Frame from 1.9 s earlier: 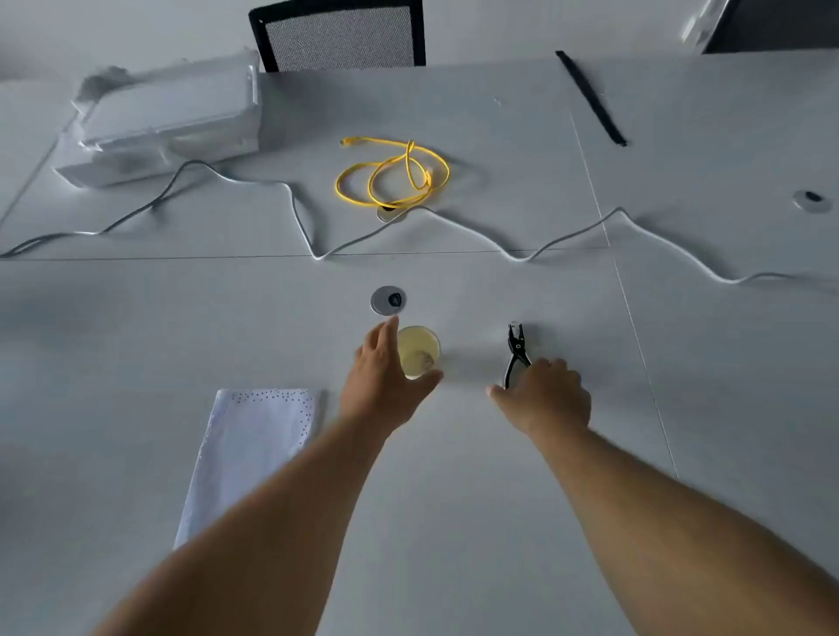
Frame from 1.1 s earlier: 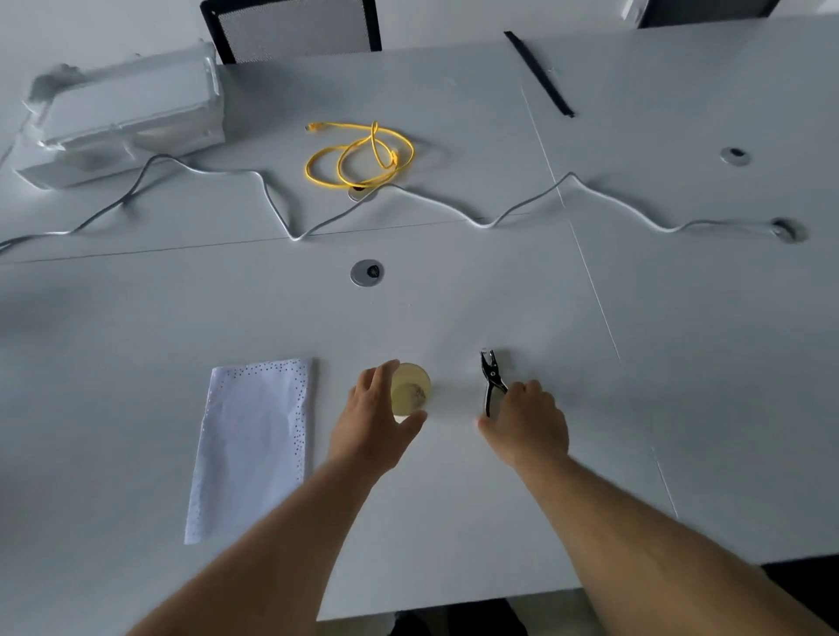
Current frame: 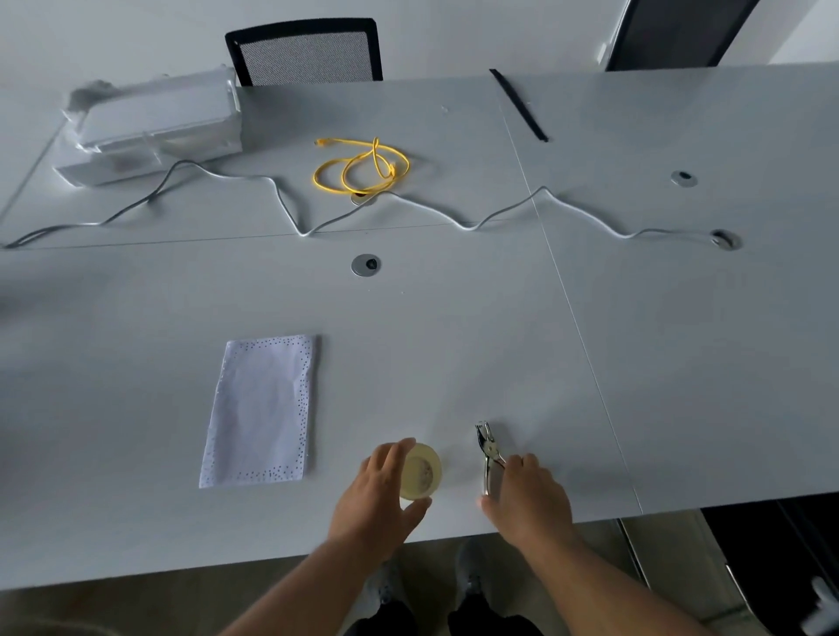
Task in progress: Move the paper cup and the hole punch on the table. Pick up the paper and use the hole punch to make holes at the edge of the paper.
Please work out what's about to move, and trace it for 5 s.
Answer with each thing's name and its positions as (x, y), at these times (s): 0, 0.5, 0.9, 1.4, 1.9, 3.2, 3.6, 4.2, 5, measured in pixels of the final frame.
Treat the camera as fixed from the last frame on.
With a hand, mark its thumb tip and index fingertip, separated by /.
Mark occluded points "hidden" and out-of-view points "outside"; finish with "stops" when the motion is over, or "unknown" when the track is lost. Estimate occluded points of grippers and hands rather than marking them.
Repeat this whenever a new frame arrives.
metal plier-style hole punch: (490, 452) (490, 448) (480, 418) (445, 322) (454, 289) (476, 528) (457, 532) (452, 517) (442, 497)
white paper with punched edges: (261, 409) (261, 409) (265, 409) (351, 315) (381, 259) (367, 413) (371, 413) (373, 408) (365, 401)
left hand: (431, 496)/(413, 436) (281, 458)/(272, 434) (259, 449)/(215, 457) (335, 365)/(330, 360) (349, 334)/(370, 352) (355, 538)/(378, 545) (356, 532)/(379, 541) (357, 519)/(380, 529) (352, 497)/(371, 494)
right hand: (480, 487)/(506, 467) (491, 471)/(514, 463) (481, 436)/(498, 436) (427, 349)/(430, 352) (432, 326)/(435, 328) (467, 545)/(482, 554) (449, 541)/(464, 558) (440, 525)/(461, 539) (426, 501)/(449, 505)

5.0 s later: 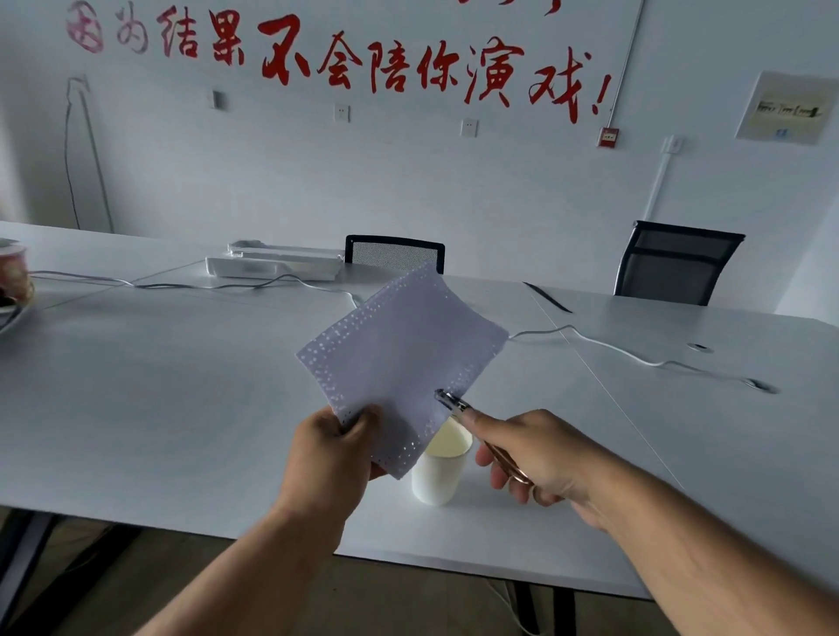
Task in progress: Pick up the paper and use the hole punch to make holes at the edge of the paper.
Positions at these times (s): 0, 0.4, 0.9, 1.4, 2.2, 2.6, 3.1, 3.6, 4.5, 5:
metal plier-style hole punch: (480, 428) (483, 433) (478, 434) (491, 433) (473, 440) (470, 441) (472, 419) (482, 445) (511, 413) (519, 431)
white paper with punched edges: (404, 366) (410, 362) (413, 364) (411, 358) (410, 363) (410, 366) (395, 362) (399, 375) (286, 399) (289, 409)
left hand: (375, 415)/(397, 412) (378, 414)/(404, 415) (382, 416)/(405, 417) (380, 409)/(402, 407) (381, 416)/(404, 410) (383, 417)/(406, 417) (368, 416)/(390, 413) (366, 420)/(379, 432) (275, 448)/(289, 426) (304, 431)/(300, 423)
right hand: (463, 407)/(485, 467) (474, 407)/(483, 467) (474, 413)/(490, 471) (485, 405)/(486, 467) (473, 416)/(484, 473) (471, 420)/(488, 475) (481, 418)/(528, 465) (475, 439)/(505, 449) (517, 430)/(534, 464) (510, 442)/(532, 476)

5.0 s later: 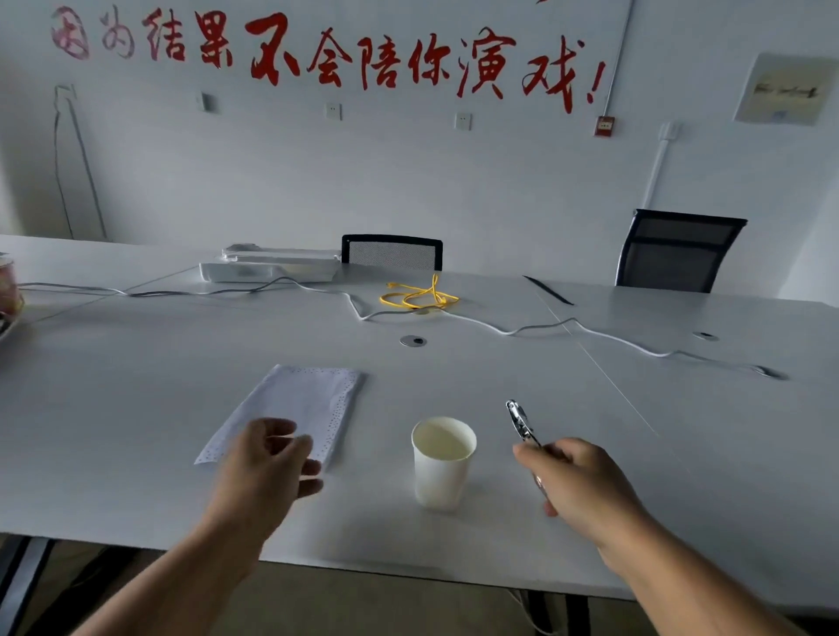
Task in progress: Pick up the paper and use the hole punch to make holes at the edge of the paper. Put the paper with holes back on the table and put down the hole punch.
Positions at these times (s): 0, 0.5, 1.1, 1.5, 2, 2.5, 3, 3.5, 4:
metal plier-style hole punch: (527, 433) (571, 463) (581, 469) (585, 481) stops
left hand: (302, 440)/(297, 432) (370, 462)/(373, 446) (348, 455)/(357, 431) (408, 604)/(408, 596) (402, 556)/(440, 582) (391, 543)/(438, 589) (390, 537)/(433, 585) (379, 541)/(426, 583) (400, 376)/(437, 398)
right hand: (518, 445)/(543, 479) (556, 473)/(588, 486) (577, 478)/(586, 466) (483, 502)/(483, 468) (440, 614)/(406, 570) (418, 599)/(396, 547) outside/(387, 572) (436, 624)/(404, 573) (505, 470)/(491, 484)

